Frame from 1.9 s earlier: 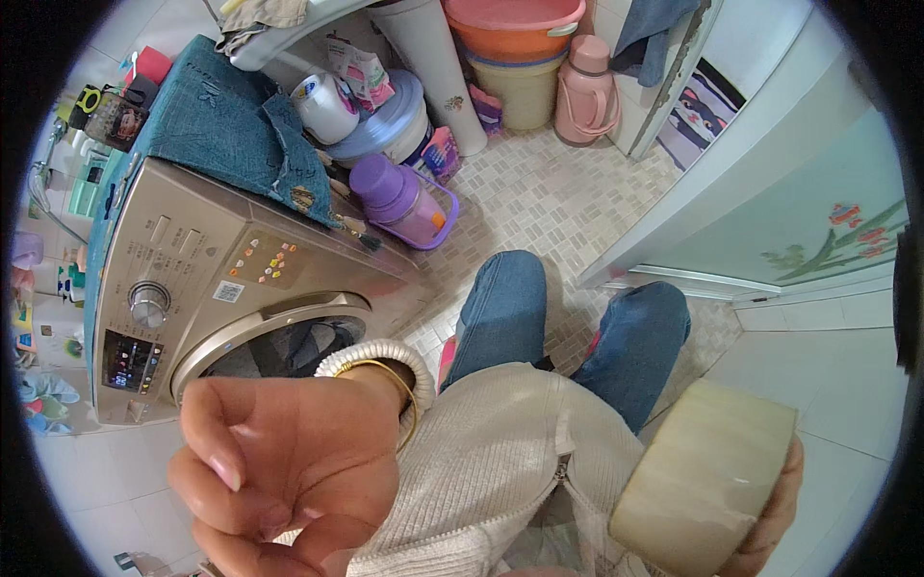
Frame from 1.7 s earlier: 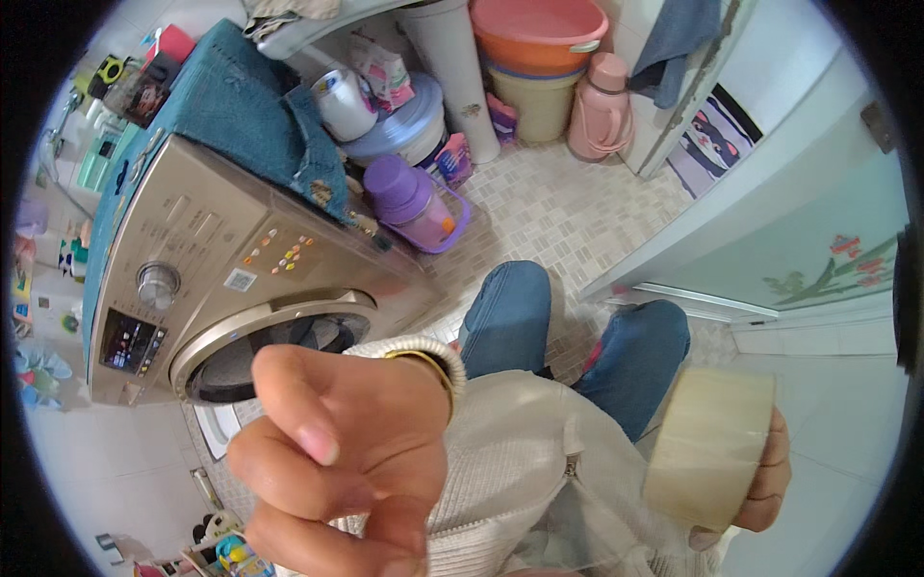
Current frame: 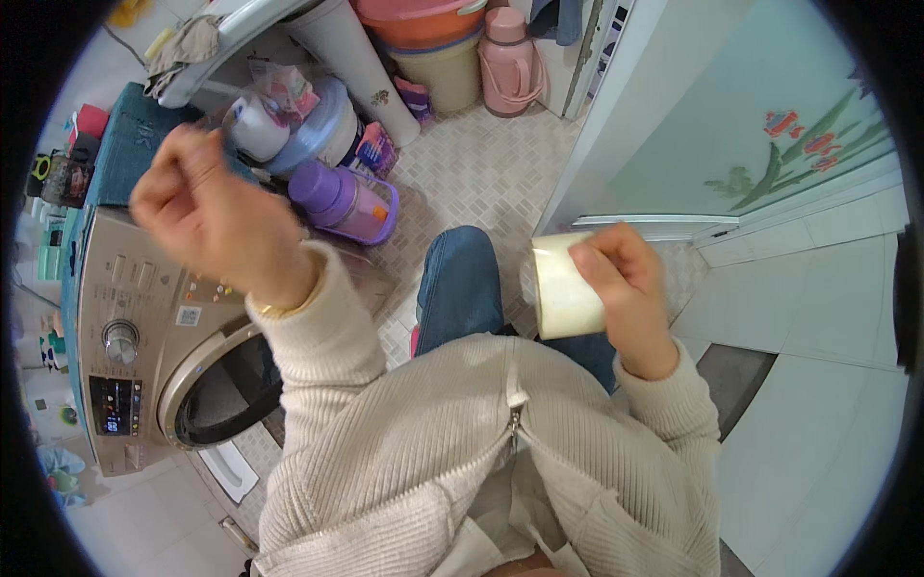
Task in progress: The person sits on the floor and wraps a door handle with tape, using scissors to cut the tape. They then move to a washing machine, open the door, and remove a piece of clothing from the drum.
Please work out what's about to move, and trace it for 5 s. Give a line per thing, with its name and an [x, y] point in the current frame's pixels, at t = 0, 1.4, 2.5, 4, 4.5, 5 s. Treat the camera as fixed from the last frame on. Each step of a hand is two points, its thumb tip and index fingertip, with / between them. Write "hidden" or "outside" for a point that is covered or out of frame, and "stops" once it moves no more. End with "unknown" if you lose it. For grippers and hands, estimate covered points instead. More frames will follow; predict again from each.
roll of clear packing tape: [569, 286] [623, 286] [621, 296] stops
left hand: [214, 132]/[192, 159] [472, 192]/[458, 168] [559, 188]/[559, 164] unknown
right hand: [570, 252]/[570, 258] [584, 315]/[609, 239] [594, 216]/[607, 192] unknown

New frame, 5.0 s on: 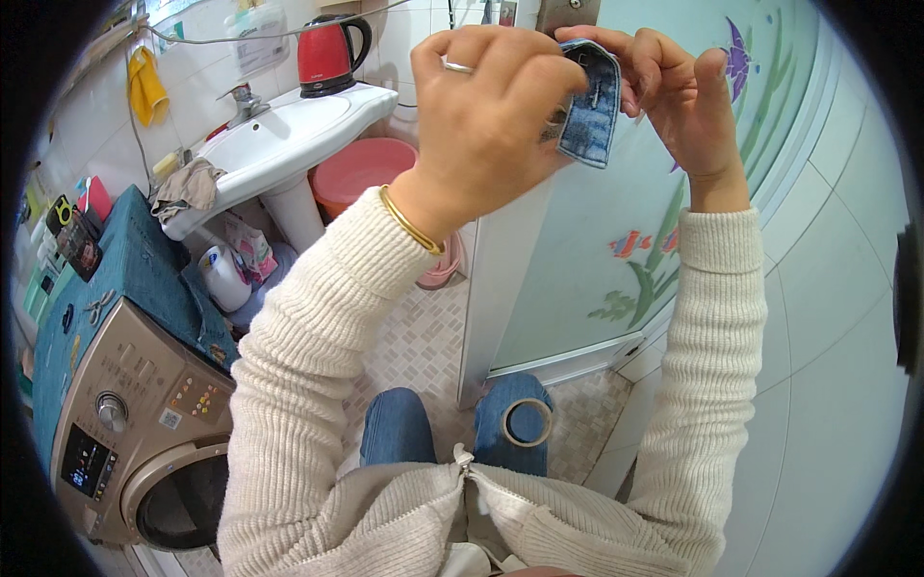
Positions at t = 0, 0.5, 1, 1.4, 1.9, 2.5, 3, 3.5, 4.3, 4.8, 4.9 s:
strip of blue denim fabric: [589, 104] [576, 76] [573, 74] [557, 77] [554, 57] [541, 49] [550, 42] [564, 46] [551, 43] [553, 36] [549, 43]
left hand: [564, 110]/[566, 89] [539, 106]/[558, 91] [521, 106]/[545, 94] [524, 97]/[526, 89] [518, 45]/[500, 42] [506, 38]/[511, 27] [497, 17]/[503, 3] [530, 20]/[565, 24] [506, 58]/[531, 9] [519, 65]/[539, 3] [521, 66]/[546, 17]
right hand: [732, 59]/[651, 92] [729, 61]/[651, 95] [734, 63]/[659, 95] [729, 67]/[657, 101] [721, 68]/[652, 100] [667, 51]/[634, 94] [661, 68]/[619, 96] [692, 139]/[654, 131] [602, 51]/[724, 2] [576, 24]/outside [575, 46]/[660, 2]

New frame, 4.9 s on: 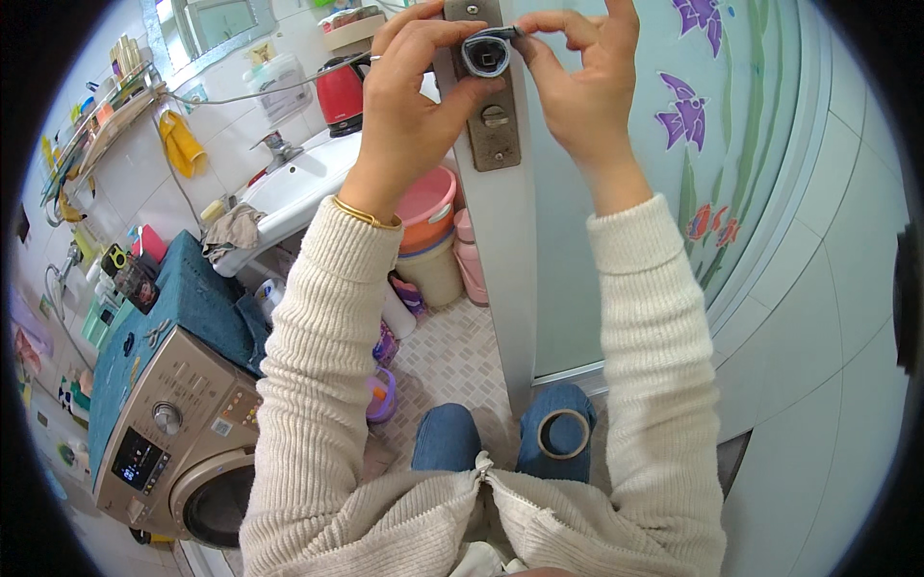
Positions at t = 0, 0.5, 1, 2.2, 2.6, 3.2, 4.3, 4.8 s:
left hand: [473, 81]/[469, 28] [468, 78]/[473, 30] [479, 77]/[475, 27] [483, 65]/[469, 30] [489, 76]/[468, 20] [464, 66]/[489, 36] [523, 71]/[515, 36] [515, 64]/[510, 19]
right hand: [521, 44]/outside [513, 85]/[571, 34] [525, 143]/[586, 61] [535, 43]/[522, 54] [520, 33]/[534, 61] [522, 35]/[527, 58] [498, 31]/[504, 44] [495, 46]/[483, 27]

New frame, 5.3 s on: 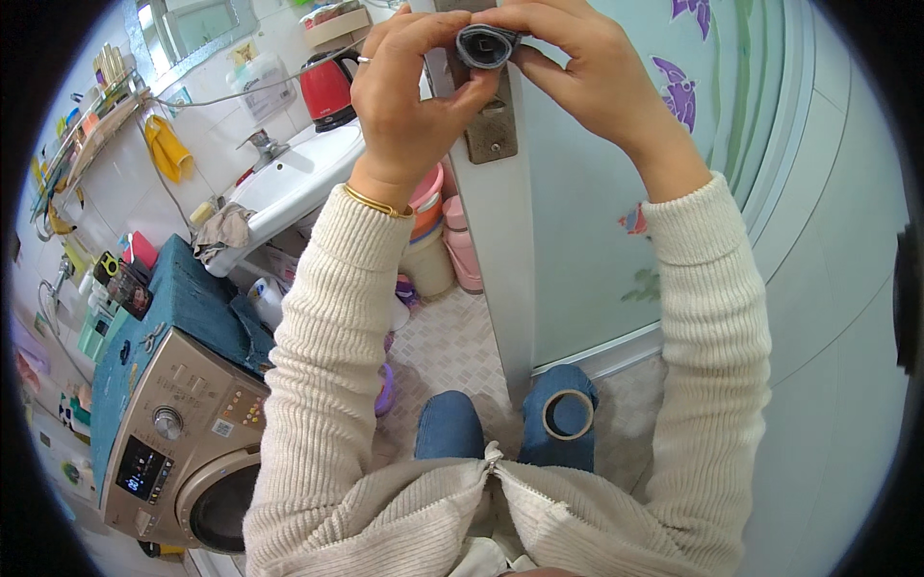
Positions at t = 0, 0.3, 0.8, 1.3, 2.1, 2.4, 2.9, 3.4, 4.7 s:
strip of blue denim fabric: [487, 45] [491, 45] [509, 40] [510, 38] [510, 36] [520, 36] [518, 43] [510, 47] [494, 39]
left hand: [466, 60]/[449, 15] [493, 108]/[444, 69] [561, 126]/[489, 88] [473, 106]/[469, 101] [440, 10]/[440, 19] [465, 3]/outside outside [486, 76]/[471, 52] [477, 31]/[457, 27]
right hand: [509, 53]/[479, 20] [522, 52]/[482, 23] [534, 52]/[494, 21] [535, 52]/[497, 24] [505, 63]/[492, 25] [507, 69]/[510, 25] [512, 91]/outside [504, 71]/[480, 28] [491, 63]/[479, 28]

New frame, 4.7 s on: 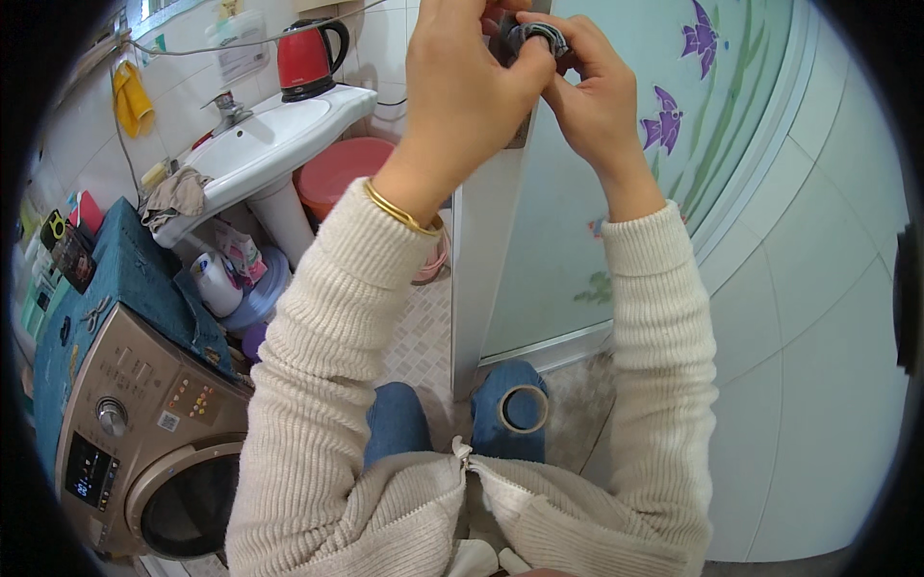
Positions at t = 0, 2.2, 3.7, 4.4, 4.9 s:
roll of clear packing tape: [523, 408] [523, 408] [511, 398] [553, 361] [715, 113]
left hand: [533, 28]/[517, 18] [484, 420]/[498, 390] [459, 397]/[471, 388] [467, 327]/[468, 319] outside

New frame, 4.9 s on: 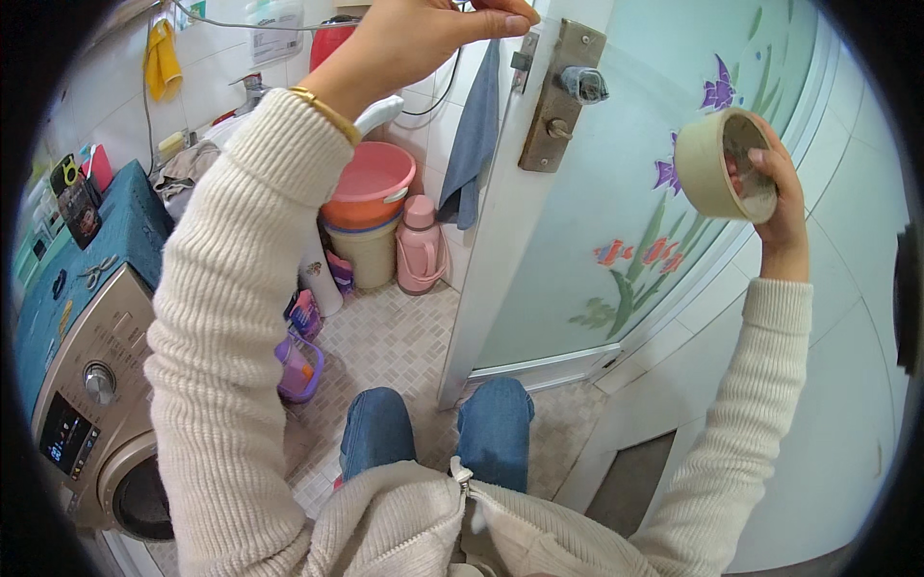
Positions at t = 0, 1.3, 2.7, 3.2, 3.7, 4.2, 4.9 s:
roll of clear packing tape: [725, 164] [732, 166] [573, 236] [591, 242] [578, 237] [523, 235] [471, 128]
left hand: [519, 25]/[521, 24] [562, 54]/[563, 54] [543, 129]/[526, 54] [575, 76]/[564, 70] [562, 74]/[578, 80] [513, 313]/[529, 166] [447, 194]/[468, 56]
right hand: [758, 153]/[728, 115] [756, 148]/[735, 120] [603, 237]/[604, 190] [620, 240]/[616, 193] [608, 237]/[601, 190] [533, 243]/[556, 193] [570, 104]/[570, 55]

